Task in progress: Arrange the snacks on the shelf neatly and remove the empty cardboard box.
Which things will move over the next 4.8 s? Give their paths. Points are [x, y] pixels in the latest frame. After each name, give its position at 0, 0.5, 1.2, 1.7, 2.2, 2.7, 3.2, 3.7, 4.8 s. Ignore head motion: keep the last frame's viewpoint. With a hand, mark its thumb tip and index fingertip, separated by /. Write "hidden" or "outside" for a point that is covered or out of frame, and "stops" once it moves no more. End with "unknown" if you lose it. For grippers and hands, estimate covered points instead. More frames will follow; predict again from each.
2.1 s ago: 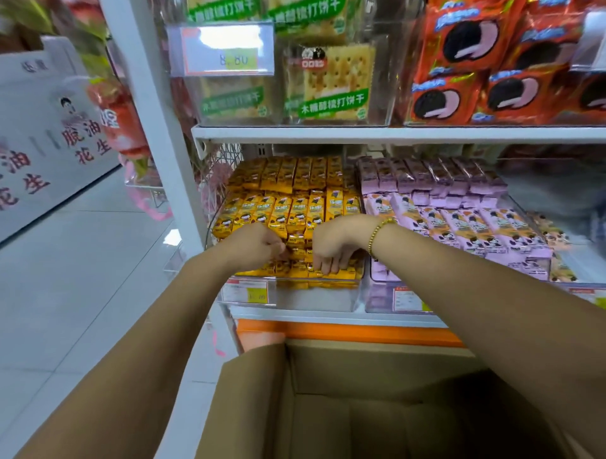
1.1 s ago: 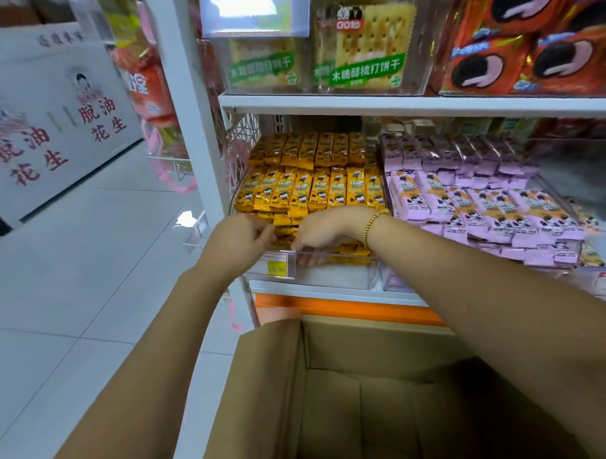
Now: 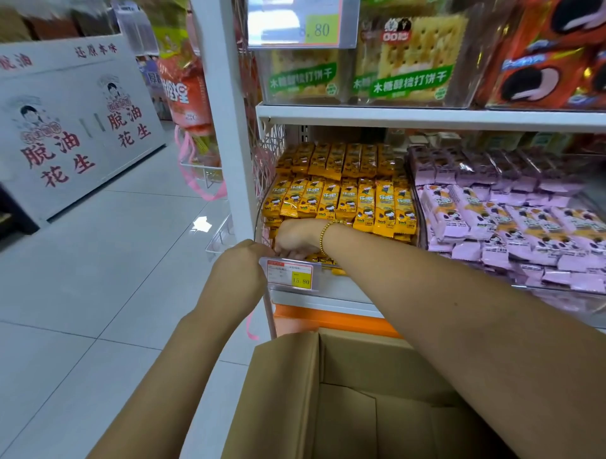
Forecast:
left hand: [255, 259]/[272, 244] [304, 225]/[306, 197] [328, 217]/[317, 186] [435, 230]/[420, 180] [508, 267]/[493, 198] [493, 246]/[478, 189] [548, 281]/[545, 198] [541, 274]/[535, 194] [559, 266]/[552, 202]
right hand: [283, 249]/[278, 259] [323, 223]/[321, 185] [334, 220]/[339, 188] [481, 230]/[475, 177] [558, 276]/[524, 221] [531, 258]/[504, 205] [559, 291]/[538, 200] [557, 279]/[531, 193] [591, 263]/[558, 200]

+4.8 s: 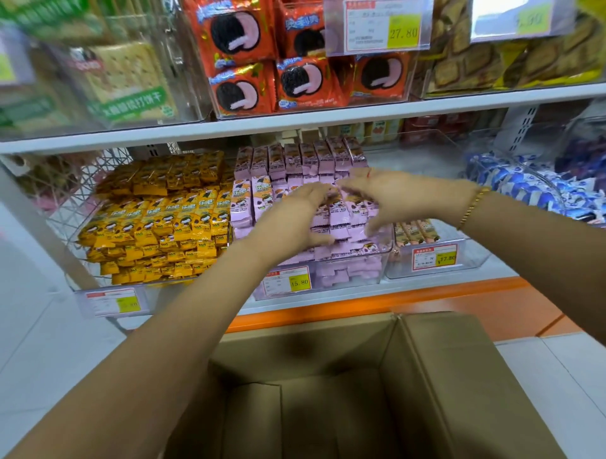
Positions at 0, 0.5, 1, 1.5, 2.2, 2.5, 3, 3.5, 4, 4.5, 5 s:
left hand: [335, 239]/[327, 185] [268, 263]/[269, 262] [288, 249]/[281, 273] [283, 253]/[282, 270] [289, 234]/[282, 265] [292, 248]/[290, 277] [295, 241]/[279, 273] [307, 240]/[300, 266] [295, 206]/[288, 232] [271, 209]/[266, 183] [290, 181]/[271, 162]
right hand: [362, 231]/[338, 181] [300, 264]/[300, 279] [306, 264]/[324, 285] [326, 254]/[333, 273] [319, 243]/[327, 265] [314, 252]/[319, 266] [301, 241]/[313, 259] [337, 263]/[348, 263] [326, 259]/[340, 266] [328, 221]/[315, 192] [327, 211]/[318, 184]

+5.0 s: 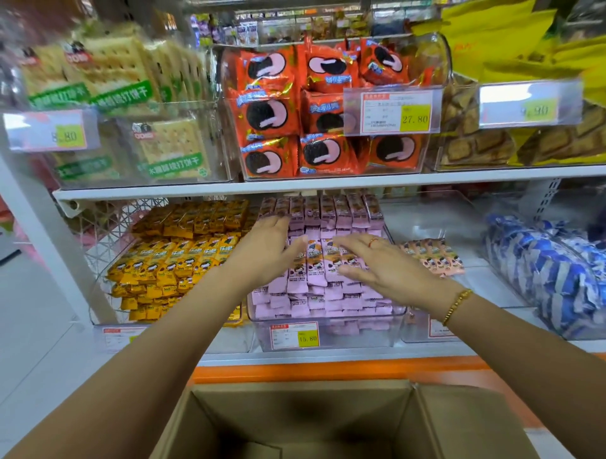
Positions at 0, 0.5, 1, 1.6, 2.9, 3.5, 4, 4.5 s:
empty brown cardboard box: [308, 431] [308, 431] [308, 431] [308, 431] [308, 431] [308, 431] [308, 431] outside
left hand: [306, 236]/[290, 216] [379, 252]/[371, 260] [444, 290]/[436, 291] [420, 288]/[418, 301] [451, 321]/[437, 320] [440, 316]/[443, 309] [328, 425]/[312, 431] outside
right hand: [340, 269]/[333, 239] [436, 248]/[458, 258] [468, 309]/[457, 284] [442, 301]/[434, 284] [466, 302]/[473, 319] [475, 291]/[477, 300] [425, 415]/[444, 397] outside

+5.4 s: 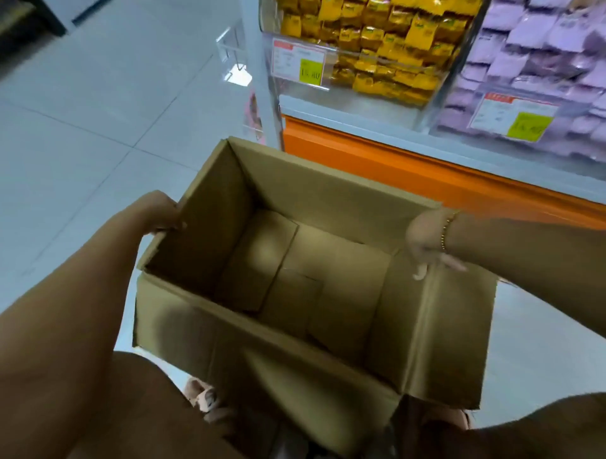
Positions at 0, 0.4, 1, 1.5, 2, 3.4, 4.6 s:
empty brown cardboard box: [301, 289] [308, 297] [242, 313] [60, 254] outside [9, 194] outside
left hand: [184, 229]/[175, 229] [184, 228]/[182, 225] outside unknown

